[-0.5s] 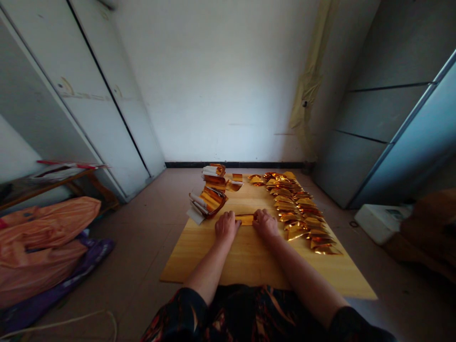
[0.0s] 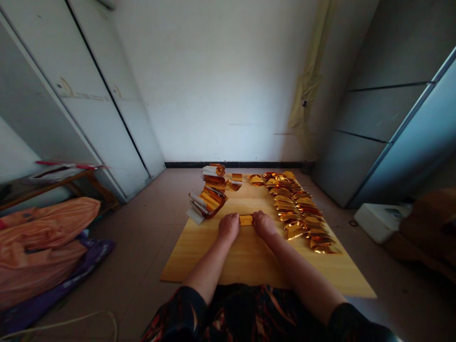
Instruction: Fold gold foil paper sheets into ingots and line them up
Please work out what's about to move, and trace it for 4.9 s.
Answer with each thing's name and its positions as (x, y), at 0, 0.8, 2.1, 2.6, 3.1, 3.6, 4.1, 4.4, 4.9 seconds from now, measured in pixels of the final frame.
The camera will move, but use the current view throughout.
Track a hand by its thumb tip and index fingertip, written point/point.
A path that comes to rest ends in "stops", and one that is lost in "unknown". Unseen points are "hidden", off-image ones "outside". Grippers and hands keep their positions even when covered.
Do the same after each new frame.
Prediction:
left hand: (236, 220)/(237, 221) (239, 224)/(237, 221) (239, 228)/(238, 227) (241, 228)/(239, 215) (240, 230)/(240, 229) (242, 241)/(243, 234) (241, 228)/(241, 228) (241, 228)/(241, 215) (242, 227)/(241, 213)
right hand: (256, 220)/(254, 220) (254, 224)/(255, 221) (258, 228)/(258, 221) (256, 226)/(257, 223) (256, 226)/(254, 227) (259, 237)/(257, 235) (256, 228)/(254, 224) (253, 222)/(249, 211) (251, 221)/(248, 216)

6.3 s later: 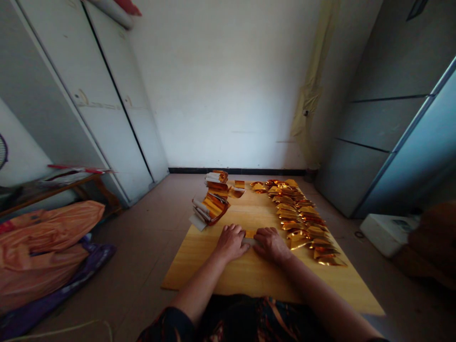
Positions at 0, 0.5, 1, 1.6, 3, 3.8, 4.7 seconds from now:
left hand: (248, 244)/(246, 236) (246, 243)/(245, 240) (245, 240)/(245, 242) (245, 237)/(246, 239) (248, 237)/(246, 235) (247, 233)/(245, 235) (243, 233)/(248, 232)
right hand: (256, 245)/(256, 243) (258, 244)/(256, 243) (257, 246)/(255, 243) (255, 240)/(255, 243) (256, 235)/(253, 236) stops

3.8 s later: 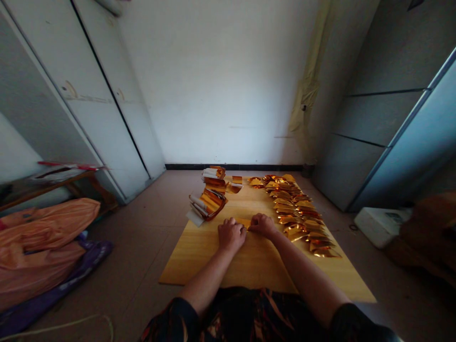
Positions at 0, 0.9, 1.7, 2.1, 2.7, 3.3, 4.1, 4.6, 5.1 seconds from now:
left hand: (244, 227)/(242, 229) (240, 228)/(245, 226) (243, 229)/(247, 227) (243, 229)/(246, 226) (242, 230)/(246, 227) (240, 230)/(246, 226) (240, 233)/(247, 234) (239, 236)/(248, 234) (236, 239)/(245, 235)
right hand: (250, 228)/(252, 226) (253, 227)/(251, 227) (251, 231)/(247, 231) (253, 226)/(250, 228) (247, 220)/(247, 215) (248, 217)/(247, 210) (252, 231)/(249, 232) (250, 233)/(247, 235) (249, 229)/(249, 230)

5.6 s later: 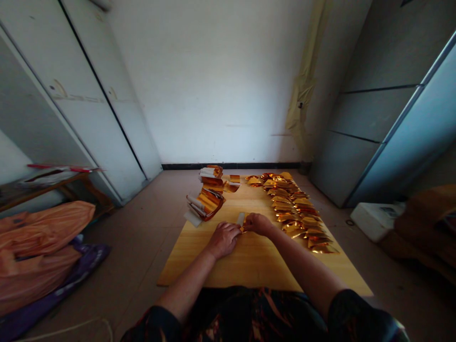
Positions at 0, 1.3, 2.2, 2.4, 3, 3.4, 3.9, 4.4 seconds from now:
left hand: (235, 238)/(243, 234) (243, 243)/(245, 228) (245, 244)/(243, 226) stops

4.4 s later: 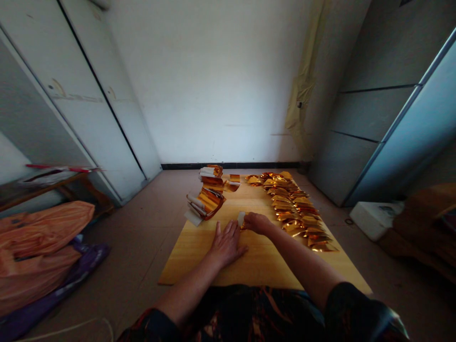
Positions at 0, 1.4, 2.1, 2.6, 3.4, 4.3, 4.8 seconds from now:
left hand: (246, 246)/(243, 226) (247, 249)/(243, 230) (247, 249)/(244, 231) (245, 243)/(244, 231) (235, 224)/(236, 227) stops
right hand: (244, 226)/(246, 224) (244, 226)/(247, 225) (247, 226)/(248, 225) (250, 228)/(247, 225) (246, 232)/(247, 235) (247, 231)/(248, 234) (248, 227)/(247, 228)

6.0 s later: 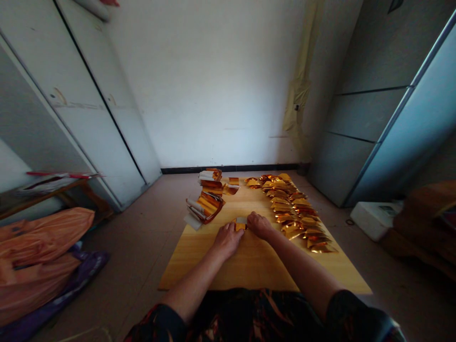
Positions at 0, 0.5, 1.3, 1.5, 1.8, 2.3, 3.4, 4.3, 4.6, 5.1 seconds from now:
left hand: (239, 235)/(240, 232) (239, 235)/(244, 228) (242, 236)/(246, 231) (242, 236)/(245, 230) (241, 236)/(245, 229) (241, 236)/(244, 231) (236, 231)/(237, 230) (236, 231)/(239, 229) (236, 231)/(239, 219) (239, 233)/(237, 231)
right hand: (248, 222)/(249, 222) (247, 223)/(250, 222) (253, 225)/(250, 223) (253, 223)/(250, 222) (245, 226)/(250, 221) (248, 223)/(248, 220) (244, 232)/(243, 234) (243, 232)/(241, 224) (247, 231)/(238, 228) (244, 231)/(241, 232)

